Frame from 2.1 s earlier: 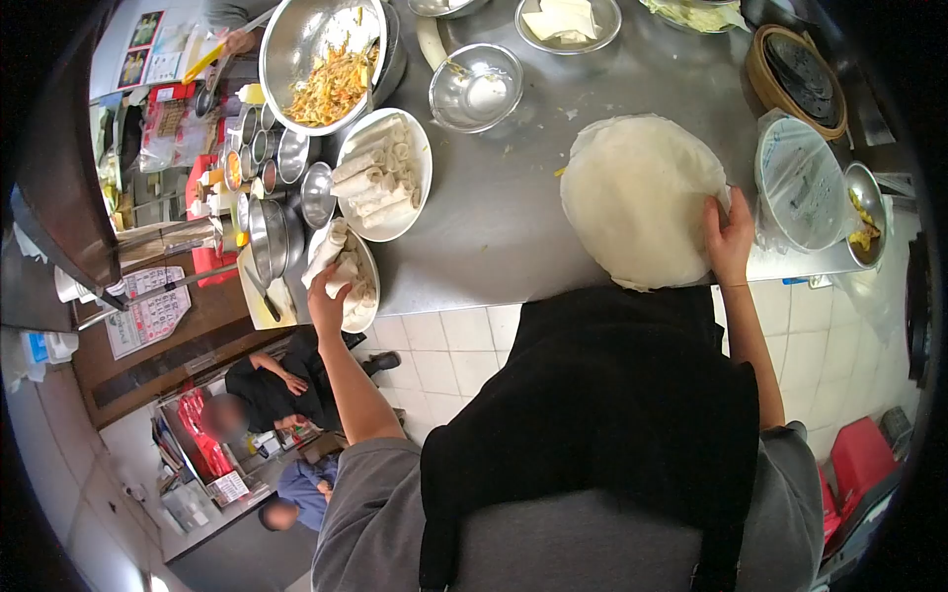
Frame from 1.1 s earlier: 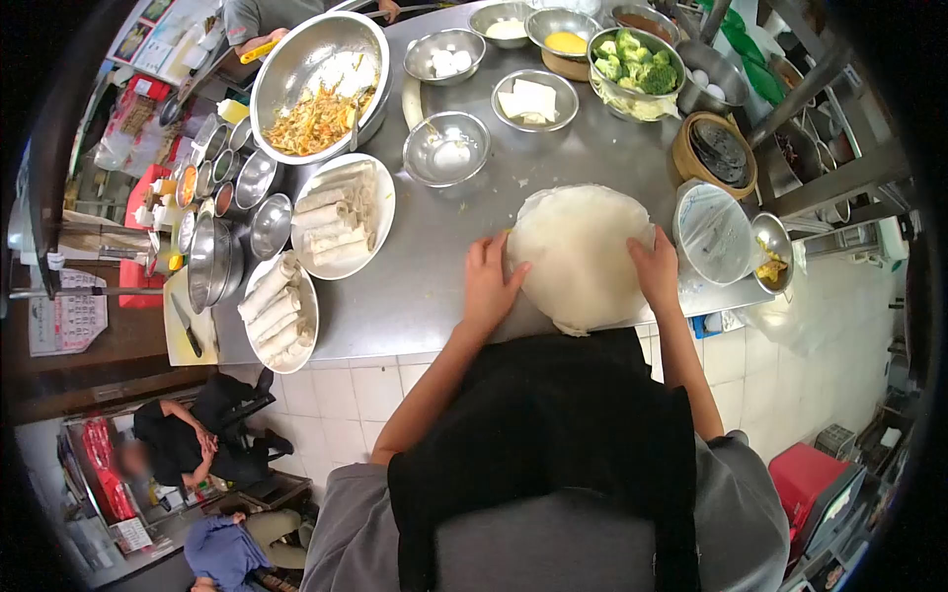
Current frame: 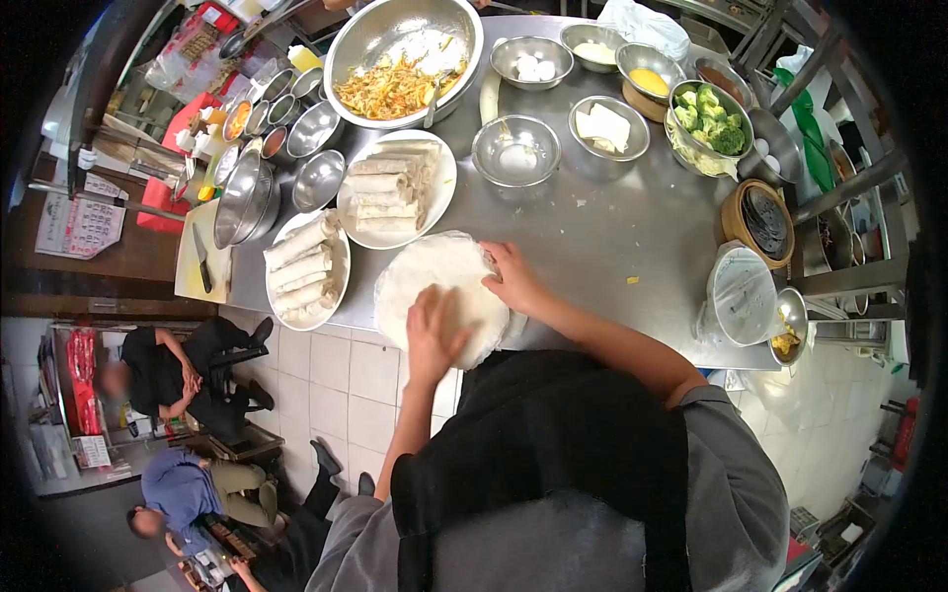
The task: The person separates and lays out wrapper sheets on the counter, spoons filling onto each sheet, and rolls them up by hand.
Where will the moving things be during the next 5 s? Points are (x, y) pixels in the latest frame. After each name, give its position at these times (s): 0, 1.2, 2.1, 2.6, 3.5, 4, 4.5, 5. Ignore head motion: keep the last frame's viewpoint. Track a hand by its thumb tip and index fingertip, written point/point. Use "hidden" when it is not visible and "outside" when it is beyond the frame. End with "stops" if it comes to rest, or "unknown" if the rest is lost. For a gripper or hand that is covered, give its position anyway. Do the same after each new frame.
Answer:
stack of round wrapper sheets: (440, 297) (351, 308) (407, 288) (432, 299) (424, 295) stops
thin translucent sheet: hidden (504, 273) (463, 300) hidden hidden hidden hidden hidden
single round wrapper sheet: hidden hidden hidden hidden (478, 287) (577, 246) (575, 249) (570, 253)
left hand: (471, 331)/(450, 291) (319, 313)/(315, 298) (441, 317)/(430, 276) (444, 314)/(413, 284) (416, 278)/(403, 270) (539, 298)/(543, 296) (548, 268)/(535, 254) (546, 275)/(537, 254)
right hand: (483, 281)/(483, 244) (515, 235)/(508, 230) (462, 272)/(461, 264) (463, 255)/(456, 242) (527, 235)/(512, 210) (629, 297)/(615, 282) (625, 265)/(625, 255) (613, 271)/(615, 265)

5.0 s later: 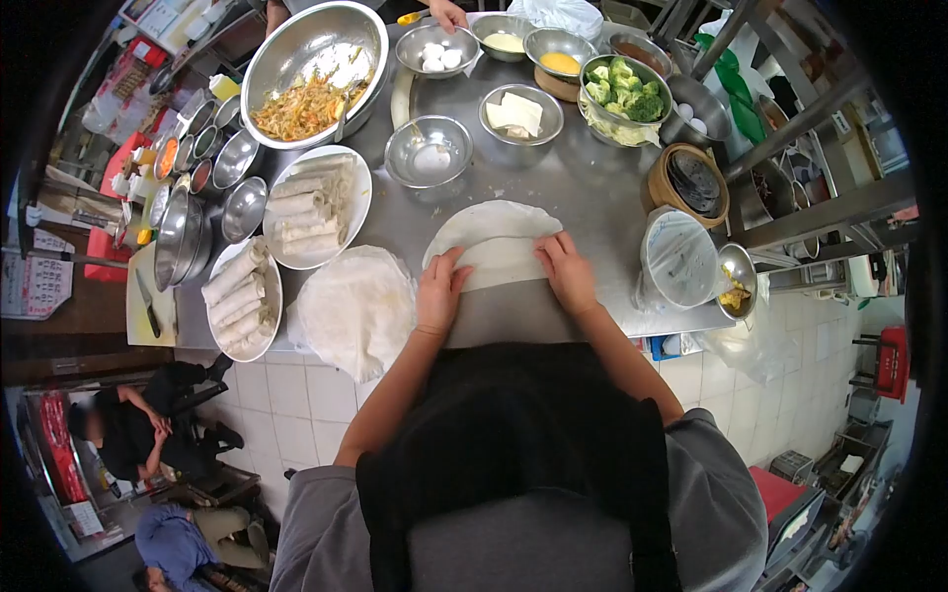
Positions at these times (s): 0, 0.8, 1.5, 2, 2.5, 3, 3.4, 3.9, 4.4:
single round wrapper sheet: (496, 244) (513, 240) (516, 265) (515, 245) (515, 243) (516, 254) stops
metal spoon: (342, 115) (342, 115) (342, 115) (342, 115) (342, 115) (342, 115) (336, 91) (302, 94) (310, 91)
left hand: (470, 270)/(459, 250) (513, 241)/(502, 220) (476, 315)/(483, 308) (477, 280)/(465, 251) (512, 289)/(526, 261) (497, 259)/(499, 230) (314, 189)/(313, 175) (281, 140)/(269, 146) (283, 142)/(273, 148)
right hand: (538, 255)/(540, 248) (528, 236)/(531, 194) (559, 320)/(544, 315) (553, 271)/(559, 255) (541, 278)/(542, 272) (360, 126)/(365, 116) (345, 107)/(350, 96) (316, 112)/(320, 109) (327, 105)/(329, 105)

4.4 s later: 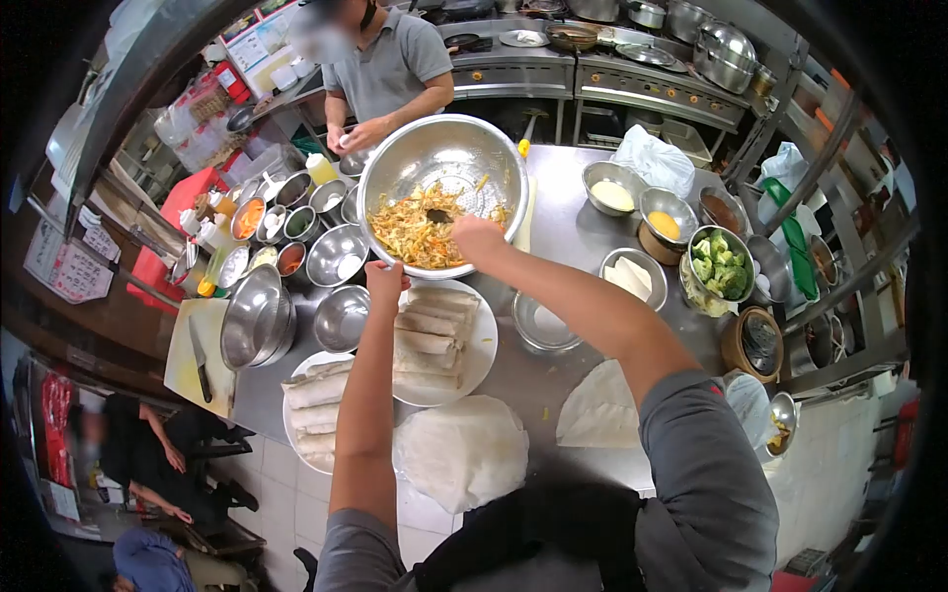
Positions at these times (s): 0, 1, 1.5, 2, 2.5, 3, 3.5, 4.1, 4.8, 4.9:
metal spoon: (443, 218) (461, 200) (504, 195) (667, 398) (662, 429) (660, 433) (663, 426) (557, 256) (468, 212) (470, 215)
portion of shredded vegetable filling: hidden (435, 196) (471, 185) (638, 391) (634, 420) (635, 429) (628, 426) stops
left hand: (401, 260)/(387, 262) (400, 261)/(386, 262) (461, 320)/(447, 300) (591, 450)/(588, 408) (616, 444)/(632, 418) (621, 433)/(626, 418) (609, 439)/(612, 424) (615, 443)/(625, 417) (607, 448)/(622, 414) (607, 447)/(622, 413)
right hand: (461, 239)/(461, 239) (477, 200)/(470, 209) (537, 205)/(518, 201) (693, 415)/(677, 409) (680, 439)/(670, 427) (680, 456)/(675, 441) (684, 455)/(679, 441) (594, 285)/(581, 267) (493, 234)/(487, 237) (496, 238)/(491, 240)

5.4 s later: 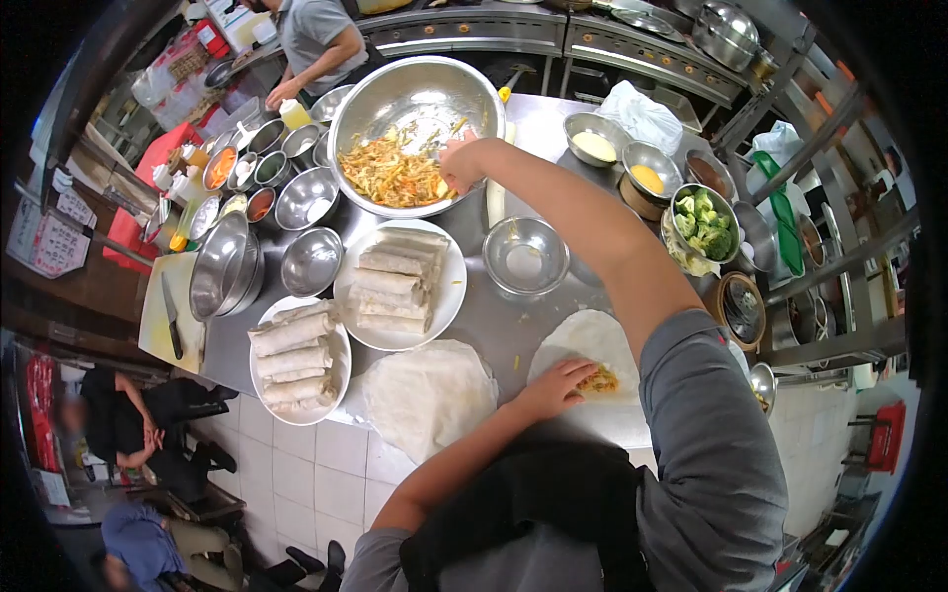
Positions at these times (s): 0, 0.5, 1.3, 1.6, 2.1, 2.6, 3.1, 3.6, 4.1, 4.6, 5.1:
left hand: (581, 400)/(597, 366) (579, 399)/(595, 367) (571, 367)/(568, 350) (577, 362)/(581, 346) (587, 390)/(598, 369) (589, 395)/(598, 369) (585, 394)/(598, 366) (582, 389)/(598, 364) (586, 388)/(595, 368) (593, 386)/(604, 367) (576, 385)/(590, 366)
right hand: (466, 195)/(455, 189) (472, 193)/(473, 187) (601, 389)/(605, 383) (620, 369)/(621, 361) (598, 391)/(601, 369) (598, 391)/(603, 369) (606, 395)/(608, 370) (606, 393)/(611, 366) (610, 393)/(612, 369) (606, 394)/(610, 370) (602, 390)/(607, 367)

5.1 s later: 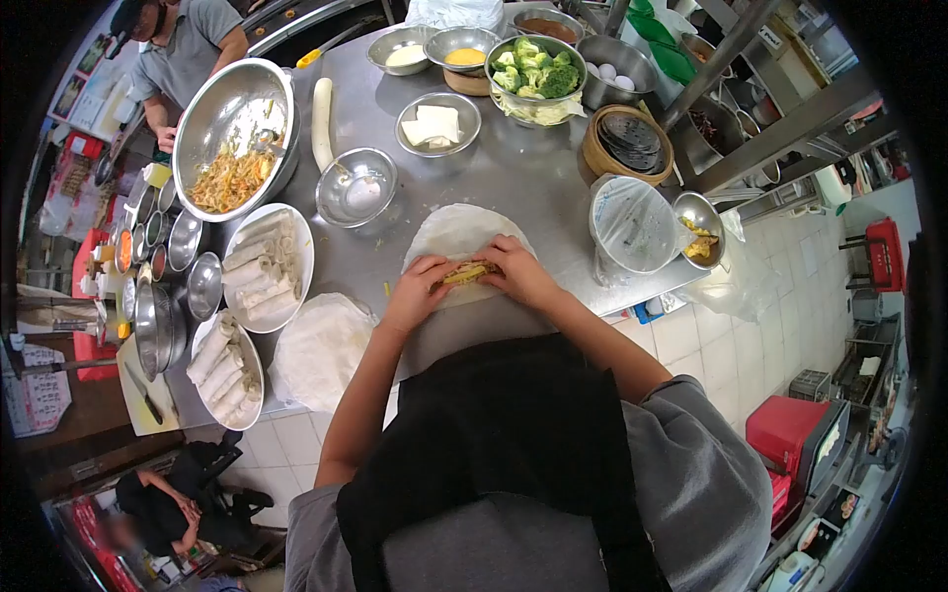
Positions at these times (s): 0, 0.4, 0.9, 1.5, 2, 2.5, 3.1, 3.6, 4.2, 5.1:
left hand: (452, 288)/(457, 264) (463, 292)/(464, 259) (450, 288)/(450, 263) (426, 278)/(428, 266) (430, 281)/(433, 272) (452, 291)/(453, 254) (463, 289)/(463, 259) (454, 272)/(452, 249) (460, 294)/(454, 260) (423, 293)/(403, 288)
right hand: (484, 283)/(475, 258) (479, 288)/(469, 260) (481, 287)/(472, 256) (460, 280)/(461, 274) (474, 280)/(473, 266) (476, 288)/(471, 249) (488, 281)/(480, 252) (508, 261)/(496, 243) (493, 279)/(489, 238) (446, 294)/(439, 265)

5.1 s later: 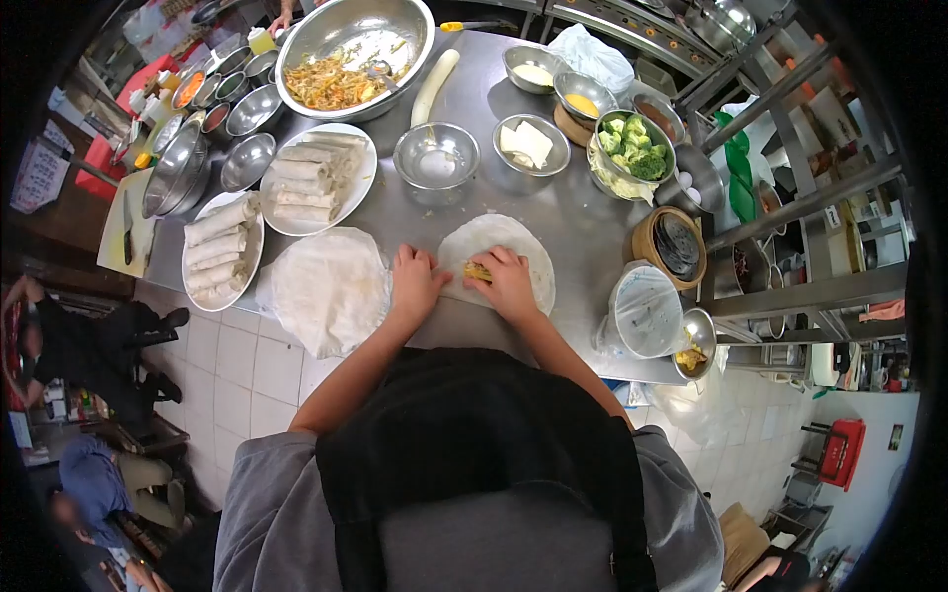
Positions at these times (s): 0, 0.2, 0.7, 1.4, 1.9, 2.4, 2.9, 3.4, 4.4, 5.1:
portion of shredded vegetable filling: (481, 272) (484, 273) (491, 277) (503, 279) (511, 280) (511, 280) (511, 280) (511, 280) hidden hidden
left hand: (445, 277)/(430, 263) (454, 270)/(437, 265) (482, 278)/(475, 270) (479, 289)/(486, 280) (477, 280)/(486, 272) (480, 293)/(486, 276) (488, 296)/(507, 270) (505, 299)/(518, 272) (509, 299)/(521, 244) (486, 285)/(496, 276)
right hand: (466, 287)/(473, 260) (477, 288)/(483, 260) (487, 285)/(486, 267) (487, 289)/(488, 268) (490, 309)/(483, 289) (468, 334)/(468, 312) (541, 291)/(556, 275) (532, 296)/(550, 287) (504, 286)/(514, 277) (497, 292)/(505, 280)

